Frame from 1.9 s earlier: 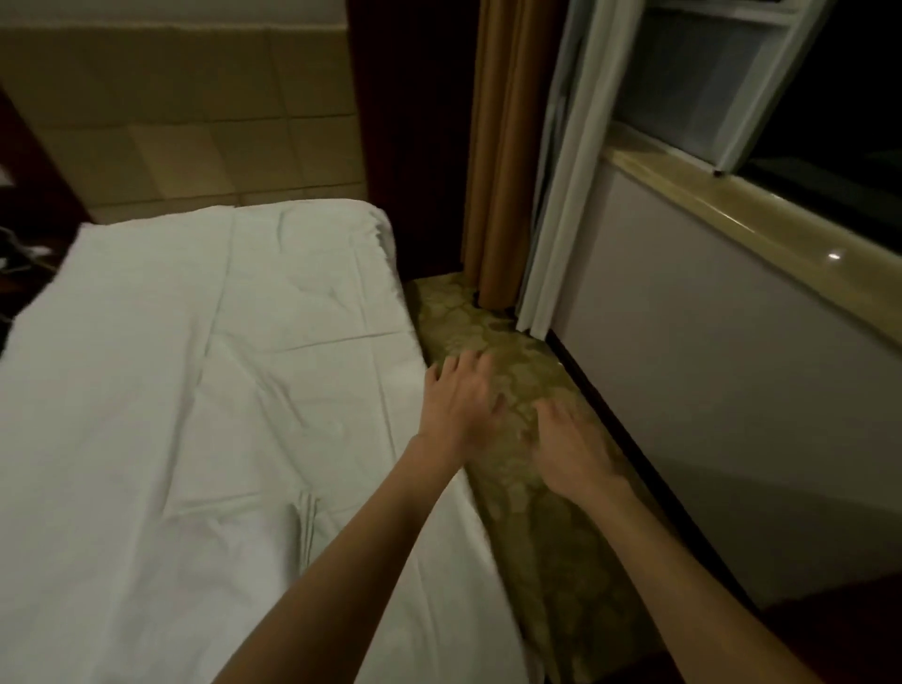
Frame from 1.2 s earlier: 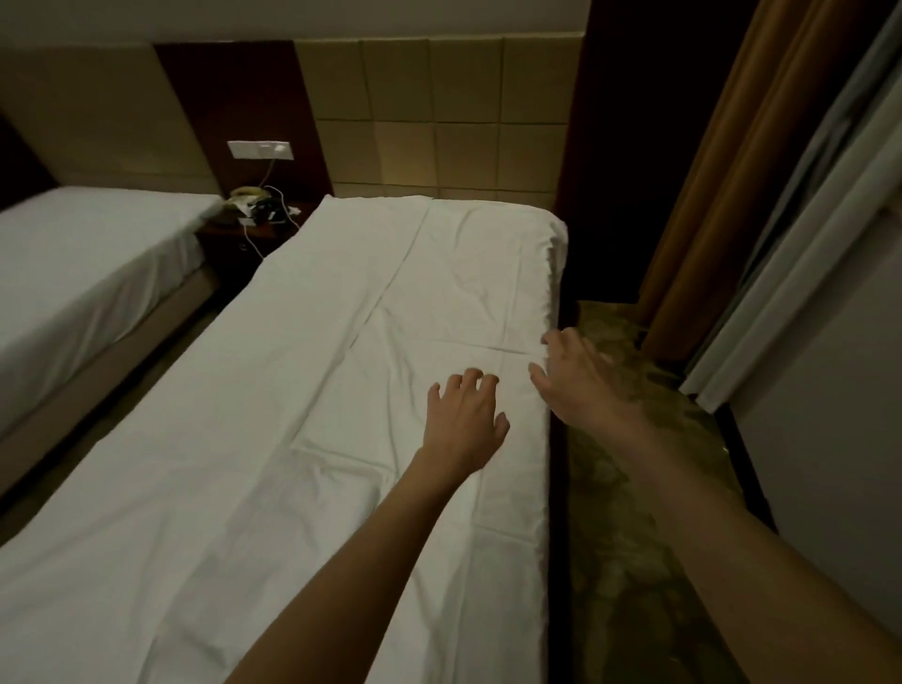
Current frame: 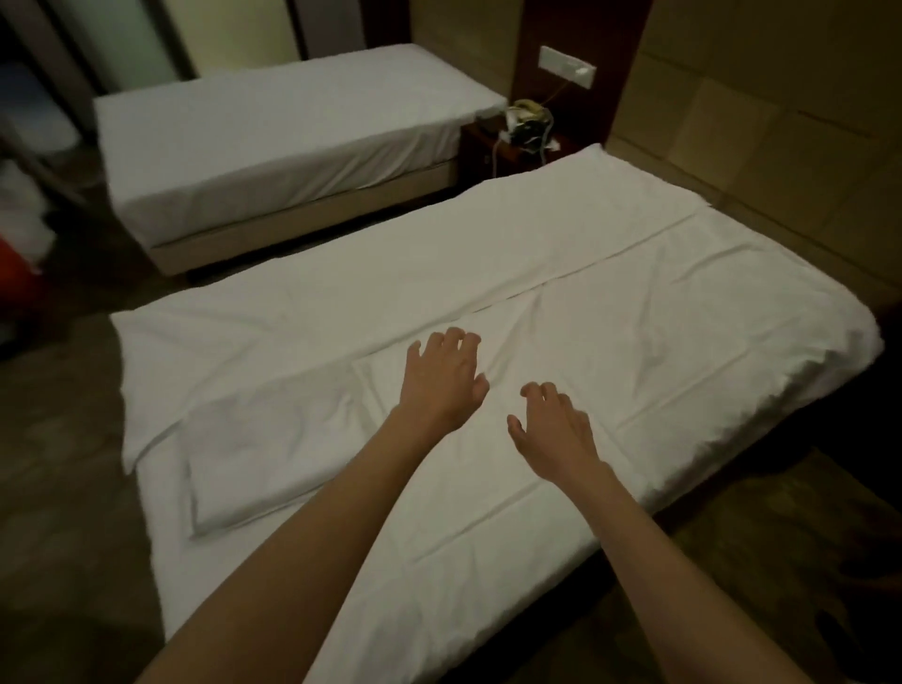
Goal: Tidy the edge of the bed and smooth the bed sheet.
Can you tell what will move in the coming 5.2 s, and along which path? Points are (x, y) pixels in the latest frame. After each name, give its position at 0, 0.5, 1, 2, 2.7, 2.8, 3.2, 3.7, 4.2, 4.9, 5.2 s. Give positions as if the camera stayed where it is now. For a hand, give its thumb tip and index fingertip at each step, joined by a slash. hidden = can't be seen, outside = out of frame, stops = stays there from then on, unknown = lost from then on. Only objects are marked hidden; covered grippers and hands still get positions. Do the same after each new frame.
stack of folded white linens: (275, 444) (275, 444) (275, 444) (289, 436) (284, 316) (292, 307) (313, 320) (306, 313) stops
left hand: (483, 365)/(475, 331) (361, 390)/(353, 369) (259, 407)/(238, 395) (227, 429)/(224, 444) (212, 319)/(186, 324) (222, 308)/(194, 310) (278, 343)/(266, 332) (293, 359)/(277, 349) (319, 488)/(302, 467) outside/(306, 683) outside
right hand: (510, 411)/(524, 387) (351, 311)/(361, 295) (305, 400)/(314, 386) (326, 410)/(350, 418) (316, 286)/(337, 278) (323, 275)/(343, 267) (343, 318)/(344, 301) (349, 342)/(353, 330) (347, 489)/(342, 462) (381, 667)/(359, 632) outside

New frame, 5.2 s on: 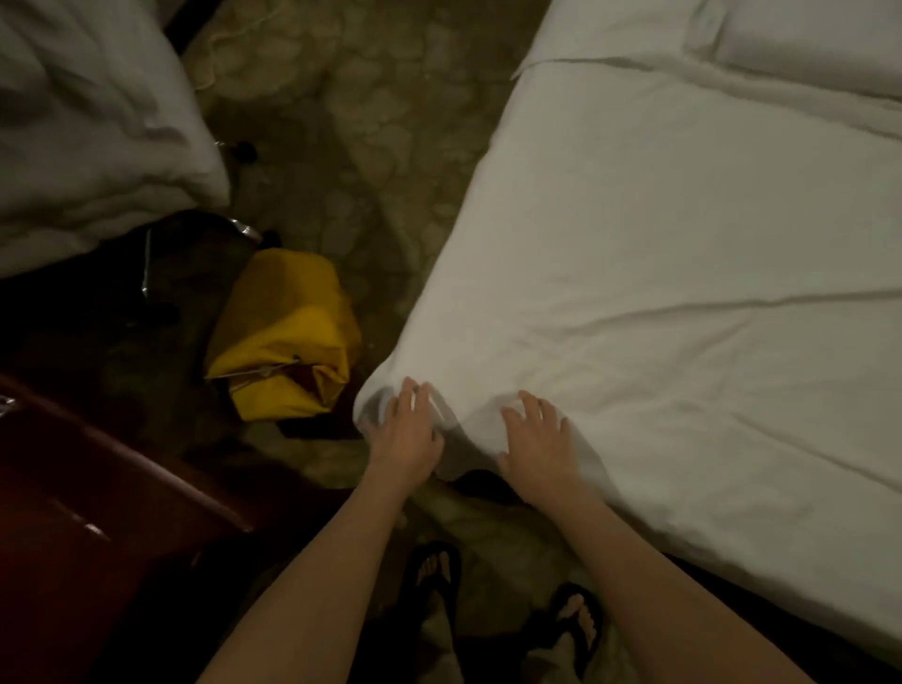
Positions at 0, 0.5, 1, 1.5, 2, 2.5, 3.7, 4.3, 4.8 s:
large white bed sheet: (705, 268) (605, 261) (593, 275) (711, 273) outside outside outside outside outside
left hand: (435, 425)/(421, 378) (382, 397)/(372, 393) (379, 390)/(368, 403) (442, 358)/(438, 359) (498, 416)/(469, 412) (537, 353)/(510, 368) (773, 352)/(764, 389) (626, 381)/(612, 454) (764, 613)/(661, 526)
right hand: (501, 446)/(502, 401) (430, 398)/(436, 356) (425, 407)/(435, 361) (427, 389)/(438, 378) (529, 399)/(528, 409) (515, 543)/(570, 459) (863, 473)/(819, 480) (684, 569)/(666, 611) outside/(772, 621)

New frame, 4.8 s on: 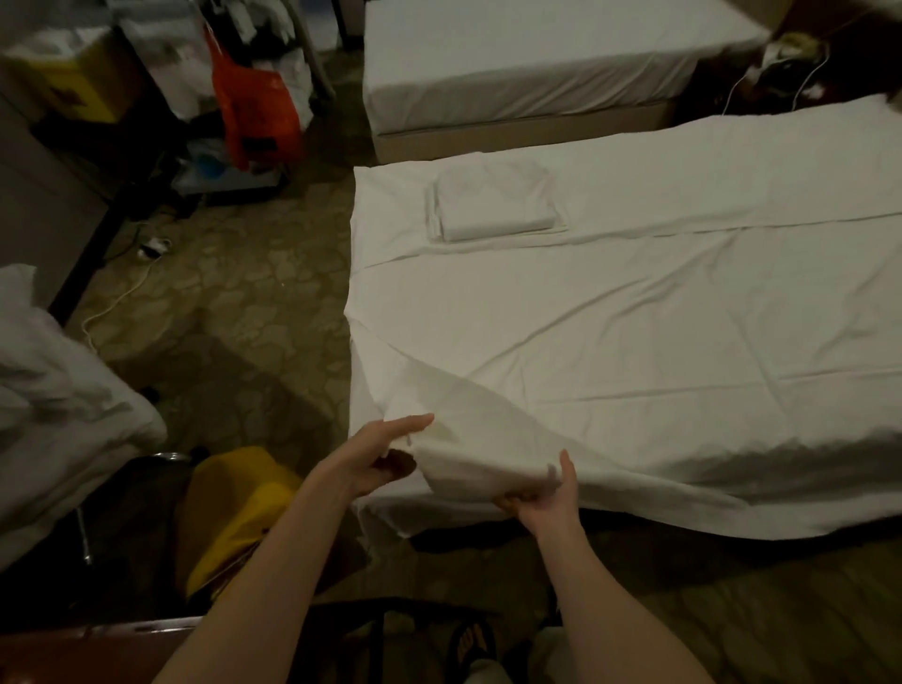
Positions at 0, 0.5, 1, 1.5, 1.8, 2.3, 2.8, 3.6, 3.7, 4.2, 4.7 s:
large white bed sheet: (648, 303) (682, 295) (749, 243) (680, 217) (626, 179) (559, 209) (510, 280) (467, 276) stops
left hand: (435, 424)/(428, 427) (373, 373)/(383, 399) (436, 336)/(442, 338) (361, 263)/(374, 264) (348, 235)/(358, 222) (380, 253)/(391, 247) (382, 269)/(384, 272) (409, 337)/(411, 342) (403, 342)/(409, 350) (428, 360)/(426, 356) (401, 352)/(399, 366)
right hand: (555, 445)/(529, 462) (607, 408)/(603, 412) (642, 313)/(643, 322) (611, 277)/(604, 284) (582, 206)/(572, 223) (535, 225)/(525, 232) (492, 235)/(486, 245) (416, 310)/(398, 295) (395, 306)/(375, 303) (426, 338)/(419, 337) (417, 321)/(416, 326)

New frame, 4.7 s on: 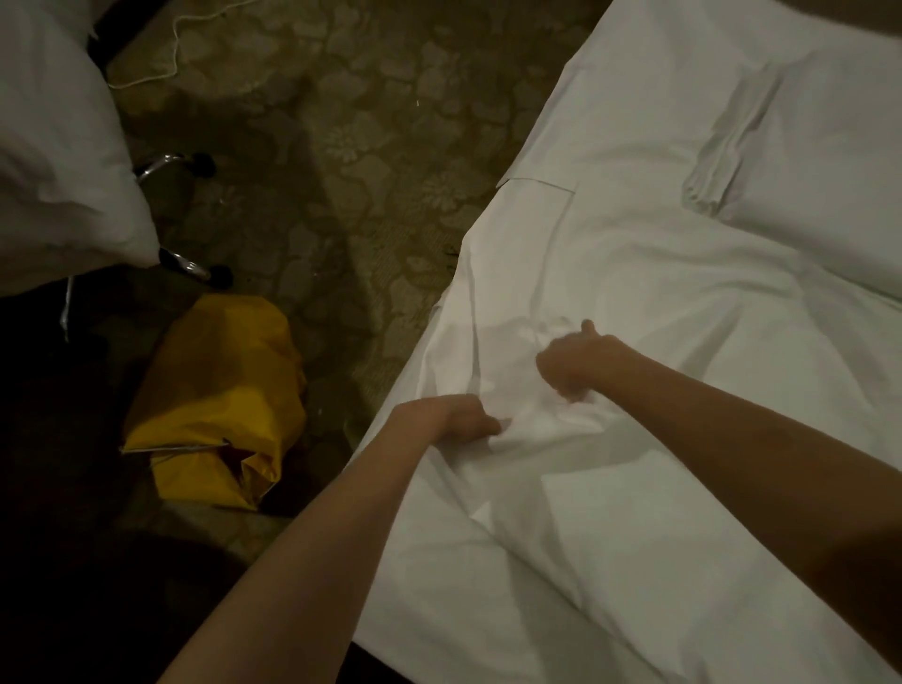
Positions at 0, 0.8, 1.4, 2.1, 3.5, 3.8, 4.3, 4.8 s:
large white bed sheet: (726, 360) (689, 337) (752, 382) (703, 368) (670, 411) (625, 398) (623, 396) (745, 401)
left hand: (503, 420)/(484, 425) (344, 415)/(332, 422) (578, 242)/(538, 235) (493, 222)/(460, 223) (365, 408)/(353, 418) (353, 399)/(353, 395) (315, 426)/(319, 433) (432, 350)/(418, 317)
right hand: (567, 373)/(560, 375) (534, 301)/(526, 278) (779, 310)/(815, 300) (718, 248)/(726, 241) (428, 432)/(438, 387) (373, 468)/(403, 439) (365, 476)/(369, 474) (520, 353)/(527, 320)

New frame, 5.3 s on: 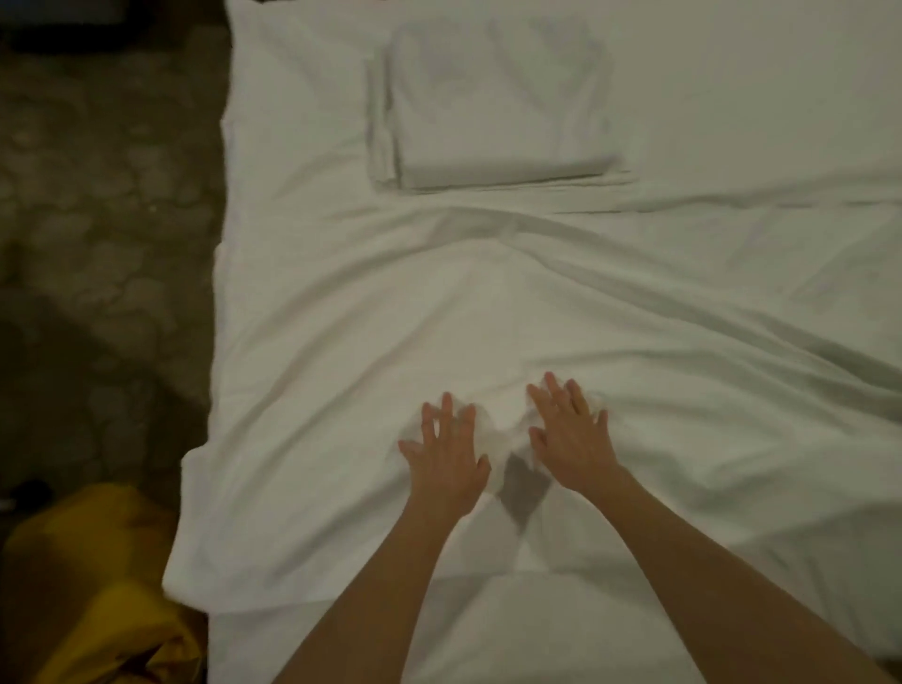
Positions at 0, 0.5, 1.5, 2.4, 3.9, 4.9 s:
large white bed sheet: (592, 296) (592, 296) outside outside (777, 200) (879, 235)
left hand: (486, 485)/(463, 458) (814, 460)/(796, 401) outside (828, 254)/(801, 251) (658, 204)/(634, 200) outside/(878, 408)
right hand: (534, 424)/(534, 382) (841, 462)/(839, 420) outside outside (795, 181)/(802, 198) outside

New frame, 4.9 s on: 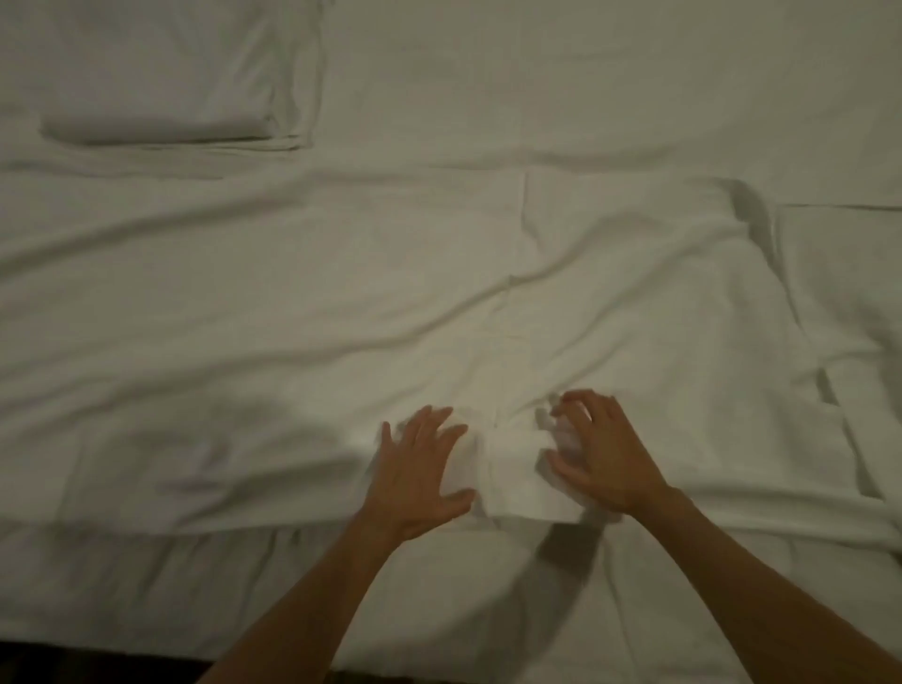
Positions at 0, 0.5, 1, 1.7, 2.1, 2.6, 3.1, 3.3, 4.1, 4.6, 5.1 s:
large white bed sheet: (493, 240) (500, 286) (508, 298) (569, 302) (808, 357) (808, 357) outside outside outside outside outside
left hand: (474, 498)/(461, 434) (437, 550)/(449, 534) (391, 531)/(407, 511) (444, 552)/(434, 525) outside outside outside outside outside outside outside
right hand: (546, 451)/(554, 417) (587, 588)/(579, 572) (603, 520)/(610, 539) (588, 557)/(583, 521) (788, 657)/(788, 615) outside outside outside outside outside outside

